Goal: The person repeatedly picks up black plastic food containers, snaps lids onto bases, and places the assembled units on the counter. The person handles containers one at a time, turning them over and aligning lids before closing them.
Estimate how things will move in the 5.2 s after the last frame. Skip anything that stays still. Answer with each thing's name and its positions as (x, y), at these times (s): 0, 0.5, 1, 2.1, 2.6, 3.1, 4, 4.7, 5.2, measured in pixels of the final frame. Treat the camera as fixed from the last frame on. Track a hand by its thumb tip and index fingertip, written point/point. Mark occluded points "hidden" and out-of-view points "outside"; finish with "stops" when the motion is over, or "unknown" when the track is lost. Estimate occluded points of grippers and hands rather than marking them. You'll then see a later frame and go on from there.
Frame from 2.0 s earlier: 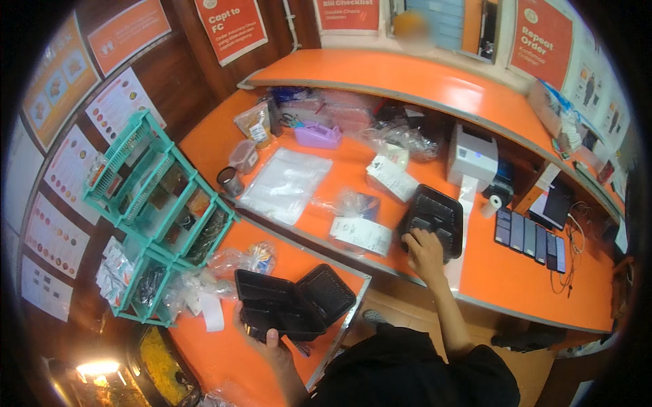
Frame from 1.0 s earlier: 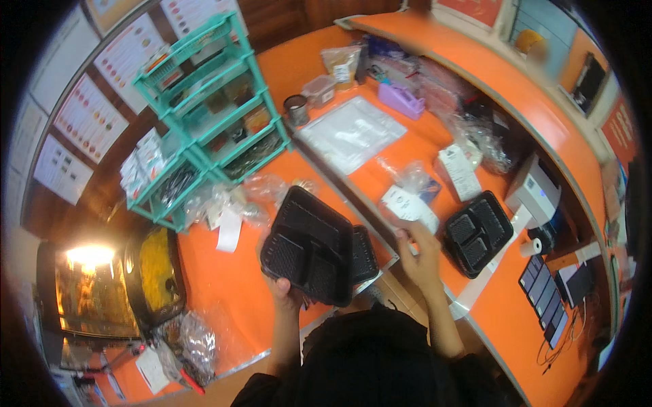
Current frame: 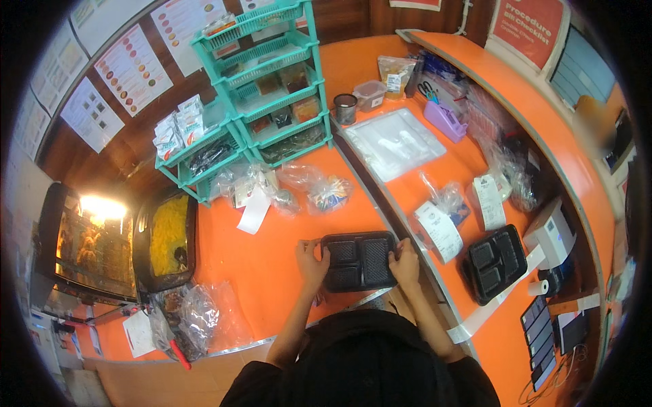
black three-compartment plastic tray: (359, 261) (358, 262) (359, 253) (356, 249) (361, 252) stops
left hand: (325, 248)/(319, 240) (334, 256)/(323, 240) (313, 247)/(318, 236) (383, 278)/(354, 216) (387, 286)/(357, 219) stops
right hand: (392, 253)/(401, 247) (393, 253)/(401, 250) (396, 236)/(404, 234) (380, 244)/(379, 238) (381, 252)/(382, 252) (384, 255)/(385, 255) (380, 255)/(386, 248) stops

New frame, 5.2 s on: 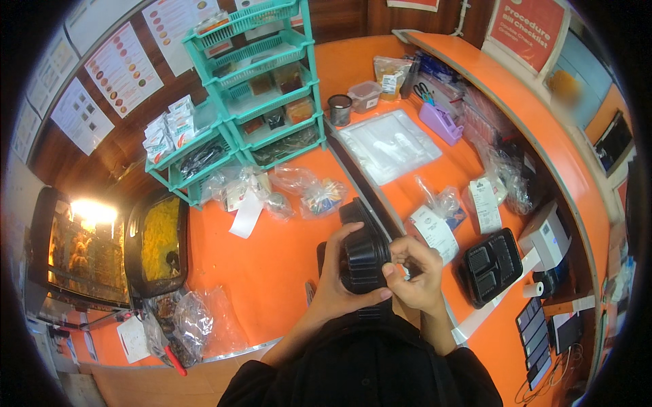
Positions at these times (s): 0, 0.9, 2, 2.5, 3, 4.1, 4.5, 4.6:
left hand: (389, 293)/(359, 227) (383, 289)/(353, 229) (389, 286)/(359, 227) (396, 294)/(367, 228) (399, 301)/(373, 231) (398, 294)/(371, 227) stops
right hand: (384, 266)/(388, 260) (378, 265)/(385, 259) (386, 262)/(395, 246) (387, 268)/(407, 233) (395, 273)/(416, 242) (392, 269)/(414, 239) (390, 264)/(408, 235) (390, 263)/(409, 235)

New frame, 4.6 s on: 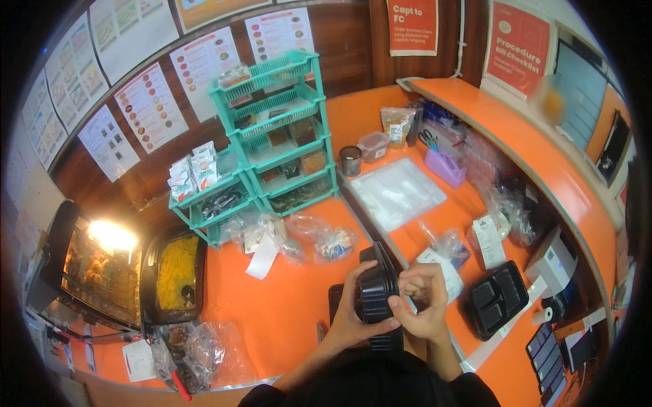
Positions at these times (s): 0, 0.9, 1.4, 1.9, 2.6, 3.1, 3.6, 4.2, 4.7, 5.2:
black three-compartment plastic tray: (376, 295) (378, 294) (378, 291) (366, 290) (277, 324) (273, 323) (273, 323) (273, 325) (274, 324) (358, 304)
black three-compartment plastic tray: hidden hidden hidden (383, 287) (403, 278) (366, 288) (423, 282) (493, 297) (500, 298) (500, 298)
left hand: (399, 321)/(373, 264) (400, 320)/(377, 264) (397, 316)/(373, 263) (392, 312)/(362, 263) (253, 330)/(258, 323) (301, 294)/(316, 288) (408, 301)/(400, 285) (314, 303)/(310, 295) (261, 347)/(250, 345) (321, 319)/(315, 306)
right hand: (390, 297)/(406, 272) (394, 296)/(410, 275) (394, 292)/(406, 274) (386, 298)/(391, 281) (406, 285)/(409, 281) (381, 340)/(374, 336) (460, 331)/(469, 305) (527, 290)/(530, 286) (401, 302)/(405, 294) (400, 299)/(404, 295)

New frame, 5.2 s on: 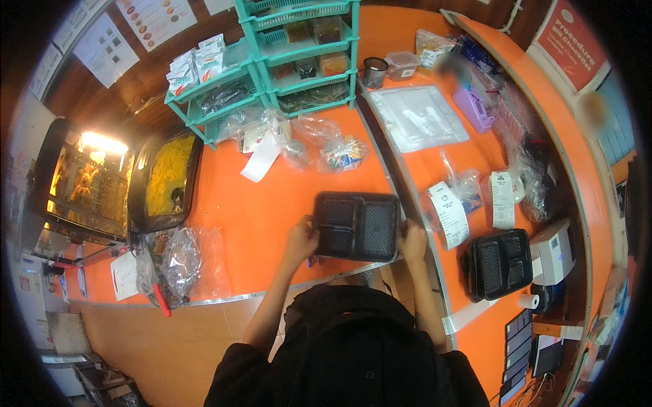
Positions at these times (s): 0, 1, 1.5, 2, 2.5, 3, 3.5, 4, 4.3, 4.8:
black three-compartment plastic tray: (356, 226) (364, 226) (368, 227) (365, 231) (365, 230) (365, 232) (362, 232) (350, 233) (344, 232) (341, 228)
left hand: (314, 234)/(310, 219) (327, 232)/(322, 229) (332, 230)/(324, 218) (331, 238)/(322, 229) (330, 235)/(323, 229) (329, 235)/(322, 230) (329, 244)/(318, 236) (318, 241)/(309, 234) (313, 241)/(302, 235) (302, 209)/(326, 196)
right hand: (400, 230)/(405, 227) (397, 226)/(408, 218) (402, 226)/(411, 219) (400, 230)/(408, 227) (401, 227)/(408, 219) (401, 229)/(407, 222) (395, 229)/(409, 223) (380, 228)/(397, 226) (382, 216)/(392, 211) (374, 209)/(384, 201)

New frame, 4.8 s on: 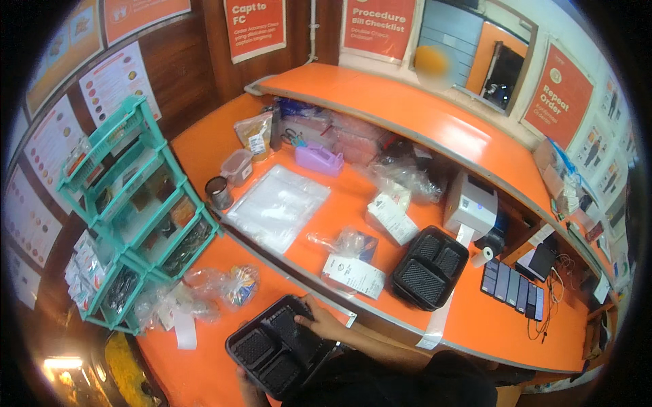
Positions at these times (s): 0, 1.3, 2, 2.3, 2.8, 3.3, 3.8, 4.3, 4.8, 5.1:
black three-compartment plastic tray: (282, 346) (284, 350) (288, 351) (289, 351) (289, 352) (288, 352) (290, 351) (300, 343) (316, 336) (303, 327)
left hand: (239, 366)/(250, 340) (318, 360)/(273, 316) (320, 360)/(277, 317) (320, 360)/(276, 316) (324, 364)/(275, 316) (324, 365)/(276, 317) (327, 363)/(276, 317) (331, 352)/(287, 308) (341, 347)/(301, 303) (324, 339)/(283, 304)
right hand: (295, 317)/(298, 303) (302, 345)/(304, 341) (306, 347)/(307, 342) (306, 349)/(307, 342) (307, 354)/(307, 343) (307, 354)/(307, 344) (309, 354)/(308, 342) (319, 342)/(318, 331) (334, 336)/(332, 324) (328, 320)/(326, 308)

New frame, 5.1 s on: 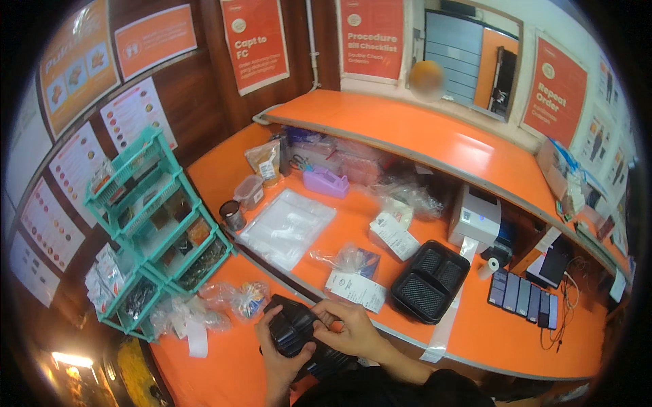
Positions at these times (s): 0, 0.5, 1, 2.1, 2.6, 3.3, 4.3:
black three-compartment plastic tray: (294, 332) (267, 343) (248, 342) (259, 346) (271, 348) (300, 343) (301, 350)
black three-compartment plastic tray: hidden (335, 303) (407, 268) (435, 279) stops
left hand: (315, 344)/(279, 311) (254, 350)/(230, 319) (232, 347)/(214, 322) (237, 349)/(226, 323) (218, 357)/(235, 327) (273, 359)/(263, 353) (275, 366)/(267, 364)
right hand: (316, 326)/(316, 315) (352, 292)/(360, 285) (438, 281)/(445, 280) (400, 296)/(410, 288) (302, 323)/(304, 306) (322, 323)/(327, 313) (322, 335)/(325, 322)

